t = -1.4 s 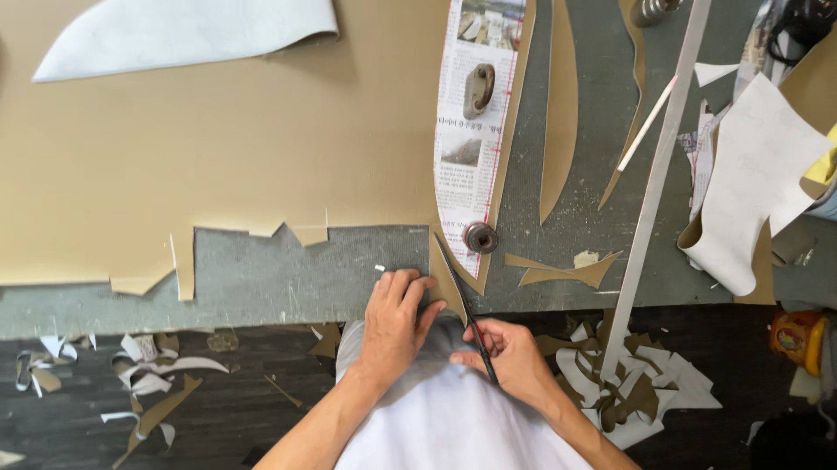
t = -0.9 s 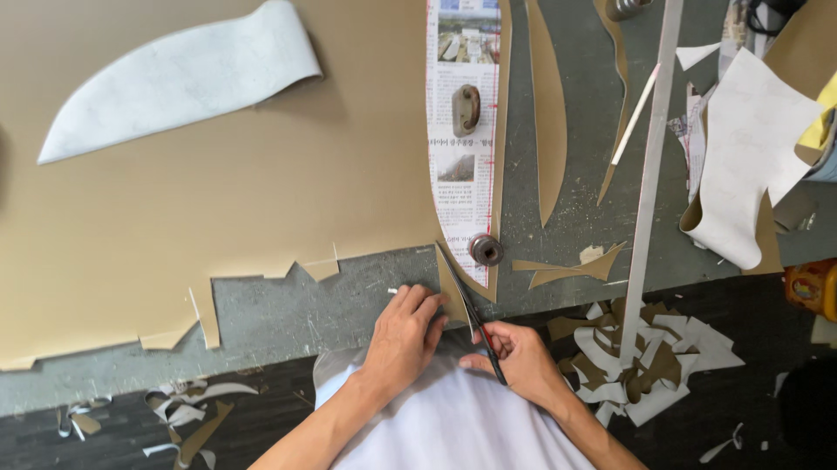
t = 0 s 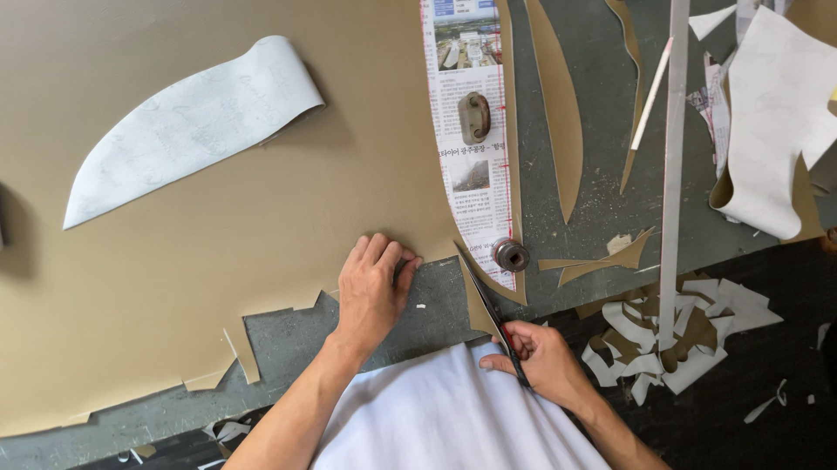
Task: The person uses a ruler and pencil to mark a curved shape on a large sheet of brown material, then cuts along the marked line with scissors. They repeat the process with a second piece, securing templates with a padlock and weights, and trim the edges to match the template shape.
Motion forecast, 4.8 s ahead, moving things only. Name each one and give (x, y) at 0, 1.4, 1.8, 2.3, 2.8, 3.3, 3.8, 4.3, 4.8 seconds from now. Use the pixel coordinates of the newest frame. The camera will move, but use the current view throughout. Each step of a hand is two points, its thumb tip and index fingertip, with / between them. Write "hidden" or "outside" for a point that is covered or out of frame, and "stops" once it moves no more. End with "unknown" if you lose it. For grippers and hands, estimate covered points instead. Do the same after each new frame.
red and black scissors: (497, 322) (470, 286) (458, 263) (449, 242) (440, 214) (431, 181) (423, 144) (412, 97) (401, 40)
large brown sheet: (229, 222) (210, 202) (205, 202) (201, 201) (193, 194) (190, 191) (189, 188) (186, 187) (182, 180)
right hand: (484, 368)/(496, 348) (450, 331)/(459, 314) (436, 311)/(455, 307) (425, 286)/(435, 279) (416, 257)/(425, 251) (408, 227)/(418, 222) (396, 193)/(408, 191) (380, 145)/(394, 150) (362, 88)/(380, 106)

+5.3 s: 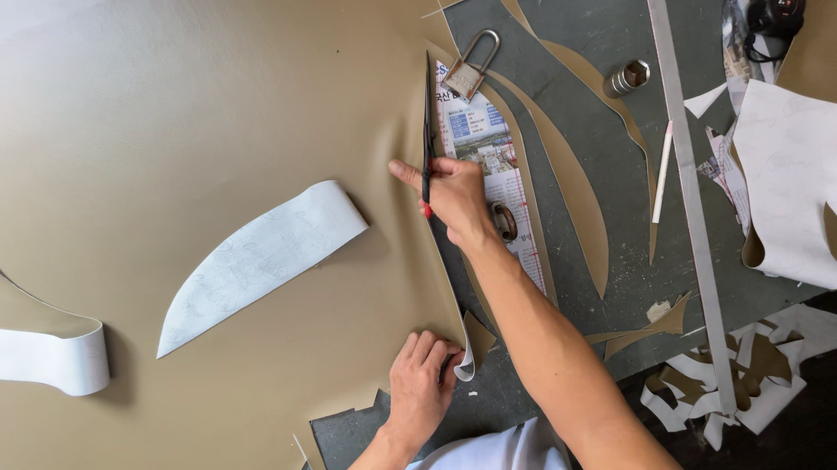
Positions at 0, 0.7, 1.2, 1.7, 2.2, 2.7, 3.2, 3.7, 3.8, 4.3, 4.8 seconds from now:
red and black scissors: (426, 146) (548, 281) (612, 242) (623, 233) (625, 219) stops
newspaper template: (494, 176) (494, 176) (494, 176) (494, 176) (494, 176) (494, 176) (485, 220) (479, 217) (471, 212) (465, 209) (402, 251)
short-shackle padlock: (504, 222) (504, 222) (504, 222) (545, 241) (599, 253) stops
long-shackle padlock: (469, 69) (469, 69) (469, 69) (469, 69) (476, 68) (512, 34) (545, 64) stops
white pencil: (663, 172) (663, 172) (663, 172) (663, 172) (663, 172) (663, 172) (663, 172) (659, 164) (659, 181) (550, 356) (568, 278)
large brown sheet: (249, 196) (238, 179) (197, 187) stops
left hand: (455, 359)/(454, 355) (463, 353)/(459, 349) (517, 285)/(480, 227) (557, 261)/(530, 213) (560, 314)/(540, 275) (547, 328)/(540, 293) (501, 281)/(463, 271) (478, 265)/(451, 266) (470, 265)/(449, 271) (458, 265)/(449, 266) (388, 314)/(369, 304)
right hand: (393, 168)/(410, 183) (532, 333)/(531, 304) (575, 271)/(594, 264) (621, 283)/(636, 222) (456, 112)/(451, 70) (494, 89)/(484, 60) (547, 244)/(539, 234) (640, 161)/(645, 133) (641, 162)/(650, 134) (543, 347)/(521, 321) (561, 266)/(545, 234)

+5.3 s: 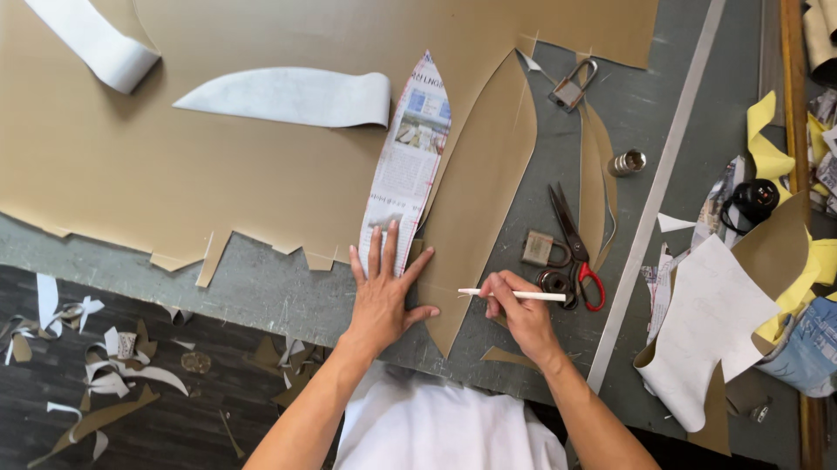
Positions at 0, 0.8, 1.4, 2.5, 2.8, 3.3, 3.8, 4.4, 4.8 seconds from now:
newspaper template: (407, 170) (407, 170) (407, 170) (407, 170) (407, 170) (407, 170) (407, 170) (422, 180) (414, 189)
white pencil: (513, 294) (480, 326) (493, 299) (494, 265) (503, 262) (518, 263) (500, 281) (482, 273) (485, 275)
left hand: (438, 314)/(431, 246) (434, 321)/(430, 246) (436, 320)/(432, 246) (440, 317)/(434, 236) (441, 317)/(436, 236) (444, 317)/(437, 237) (448, 309)/(438, 238) (409, 291)/(402, 255) (361, 283)/(363, 261)
right hand: (492, 278)/(480, 292) (459, 312)/(445, 298) (472, 295)/(463, 279) (478, 257)/(472, 242) (489, 252)/(482, 242) (500, 255)/(497, 246) (472, 281)/(475, 247) (457, 281)/(463, 239) (457, 284)/(474, 239)

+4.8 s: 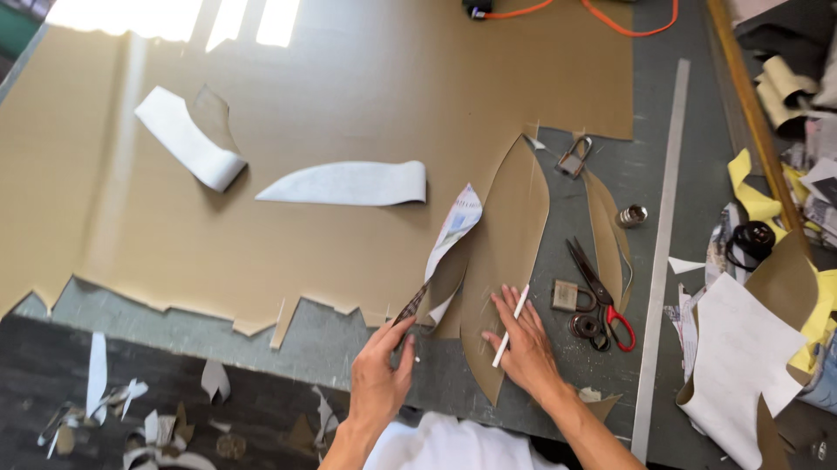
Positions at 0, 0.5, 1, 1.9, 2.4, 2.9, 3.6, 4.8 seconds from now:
newspaper template: (441, 255) (432, 277) (455, 285) (375, 259) (382, 248) (408, 239) (473, 306) hidden
white pencil: (511, 325) (505, 381) (504, 414) (511, 361) outside outside (566, 368) hidden
leaf-shaped brown cut piece: (507, 261) (510, 299) (513, 312) (542, 321) (522, 402) outside hidden hidden
left hand: (410, 338)/(409, 319) (394, 332)/(389, 285) (422, 332)/(433, 298) (347, 279)/(342, 255) (397, 278)/(395, 261) (429, 309)/(428, 294) (515, 448)/(523, 413) (419, 326)/(403, 293)
right hand: (487, 336)/(497, 294) (479, 381)/(497, 342) (475, 409)/(480, 388) (495, 368)/(508, 335) (584, 469)/(604, 457) outside (543, 351)/(543, 336) unknown

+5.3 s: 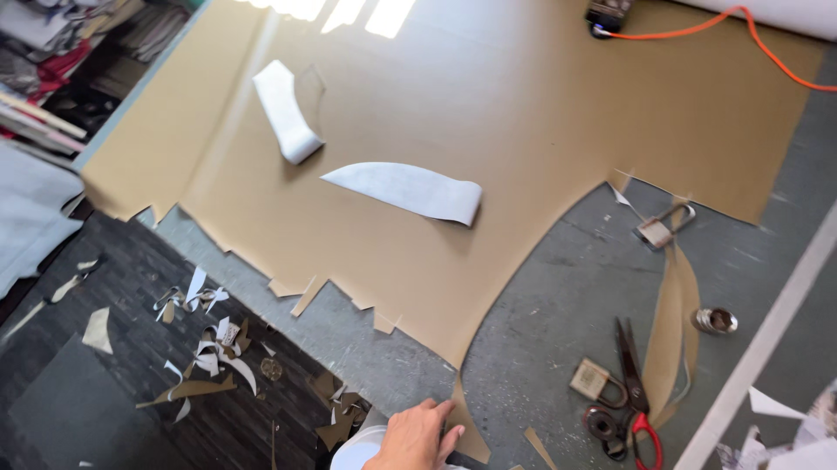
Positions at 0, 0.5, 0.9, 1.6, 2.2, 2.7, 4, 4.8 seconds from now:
white pencil: hidden hidden (540, 333) (497, 292) (474, 331) (531, 338) (505, 367) (505, 367)
large brown sheet: (405, 124) (405, 124) (405, 124) (353, 116) (296, 105) (246, 119) stops
half-moon white-backed piece: (405, 191) (405, 191) (405, 191) (405, 191) (405, 191) (405, 191) (373, 200) (386, 173)
curved white-backed band: (286, 112) (286, 112) (286, 112) (286, 112) (286, 112) (286, 112) (184, 216) (246, 107)
left hand: (458, 431)/(450, 406) (337, 306)/(338, 295) (194, 220)/(196, 218) (185, 196)/(159, 199) (177, 197)/(148, 197) (144, 216)/(107, 196) (166, 209)/(148, 160) (386, 237)/(365, 176)

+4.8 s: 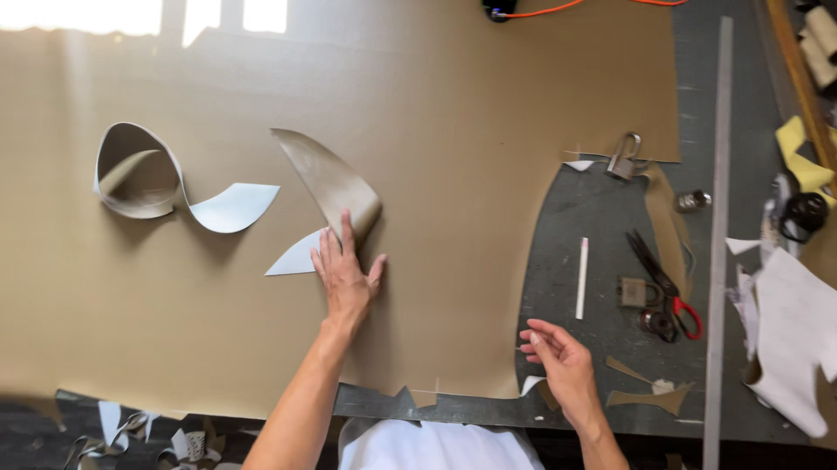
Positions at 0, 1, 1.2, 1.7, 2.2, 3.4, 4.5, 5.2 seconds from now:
half-moon white-backed piece: (333, 202) (466, 280) (498, 284) (503, 214) (470, 243) (490, 241) stops
left hand: (379, 257)/(336, 212) (395, 300)/(408, 277) (428, 335)/(441, 325) (488, 285)/(485, 297) (464, 336)/(449, 348) (476, 348)/(480, 262) (467, 302)/(467, 221) (468, 308)/(470, 228)
right hand: (534, 336)/(529, 322) (542, 305)/(530, 298) (560, 236)/(555, 228) (533, 274)/(535, 243) (544, 323)/(544, 302) (549, 372)/(547, 368) (548, 364)/(546, 360) (636, 328)/(641, 319)

